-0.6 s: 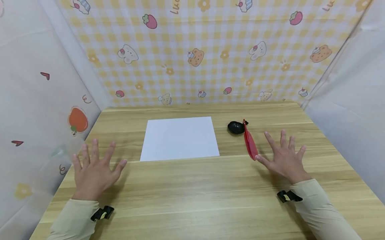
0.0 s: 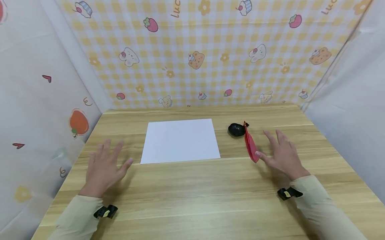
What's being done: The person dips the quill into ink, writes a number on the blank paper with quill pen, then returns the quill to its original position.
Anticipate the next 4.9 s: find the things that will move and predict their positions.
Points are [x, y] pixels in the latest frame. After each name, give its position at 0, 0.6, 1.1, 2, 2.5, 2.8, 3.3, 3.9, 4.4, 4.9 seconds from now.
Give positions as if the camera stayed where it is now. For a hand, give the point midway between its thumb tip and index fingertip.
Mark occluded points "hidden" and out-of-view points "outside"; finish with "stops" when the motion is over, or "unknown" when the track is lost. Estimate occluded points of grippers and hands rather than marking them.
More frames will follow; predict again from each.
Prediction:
left hand: [124, 151] [133, 148] [142, 148] [149, 153] stops
right hand: [259, 142] [257, 137] [255, 134] [252, 131] [248, 130] [246, 130] [245, 130] [246, 131] [246, 133] [247, 134]

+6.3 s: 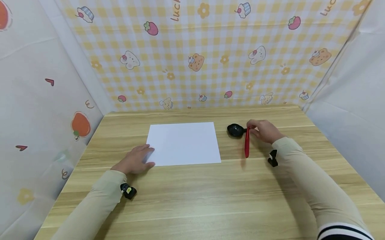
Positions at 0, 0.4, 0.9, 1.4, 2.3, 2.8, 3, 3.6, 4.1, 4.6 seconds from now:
red feather quill pen: [247, 141] [246, 136] [254, 129] [270, 125] [273, 118] [273, 112] [273, 114] [268, 115] [261, 115] [255, 113]
right hand: [247, 129] [245, 127] [246, 125] [249, 121] [251, 120] [250, 118] [248, 119] [243, 123] [240, 123] [239, 125]

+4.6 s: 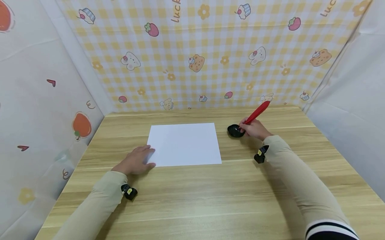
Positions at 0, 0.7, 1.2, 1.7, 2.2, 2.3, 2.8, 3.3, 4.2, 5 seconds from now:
red feather quill pen: [256, 114] [253, 116] [253, 114] [248, 112] [236, 111] [234, 112] [223, 113] [214, 116] [201, 116] [196, 116]
right hand: [239, 126] [237, 128] [237, 126] [231, 124] [220, 122] [218, 122] [207, 124] [199, 126] [188, 126] [183, 125]

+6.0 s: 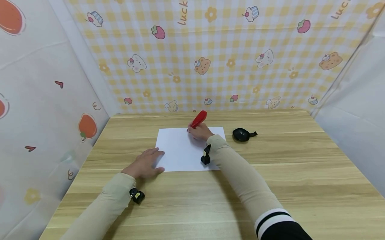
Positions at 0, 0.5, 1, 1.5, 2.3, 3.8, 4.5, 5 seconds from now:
right hand: [186, 128] [186, 128] [186, 128] [187, 129] [187, 130] [187, 134] [187, 136] [187, 137]

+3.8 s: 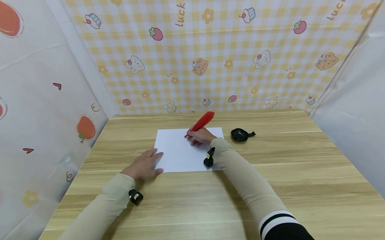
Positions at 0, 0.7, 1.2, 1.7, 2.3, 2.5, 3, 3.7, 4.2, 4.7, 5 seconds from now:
red feather quill pen: [201, 123] [201, 124] [201, 126] [202, 126] [202, 128] [202, 128] [202, 129] [203, 131] [203, 132] [203, 134] [204, 136]
right hand: [186, 134] [186, 137] [186, 138] [186, 140] [186, 142] [186, 142] [186, 144] [187, 148] [188, 150] [189, 153] [190, 155]

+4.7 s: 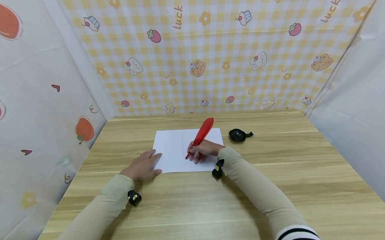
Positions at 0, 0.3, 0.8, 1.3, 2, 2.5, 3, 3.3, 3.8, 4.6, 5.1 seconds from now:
red feather quill pen: [202, 135] [202, 136] [203, 138] [205, 138] [206, 137] [207, 136] [208, 134] [208, 134] [207, 132] [207, 129] [207, 127]
right hand: [187, 153] [188, 155] [191, 157] [193, 159] [196, 158] [197, 156] [198, 154] [198, 153] [198, 151] [196, 147] [195, 145]

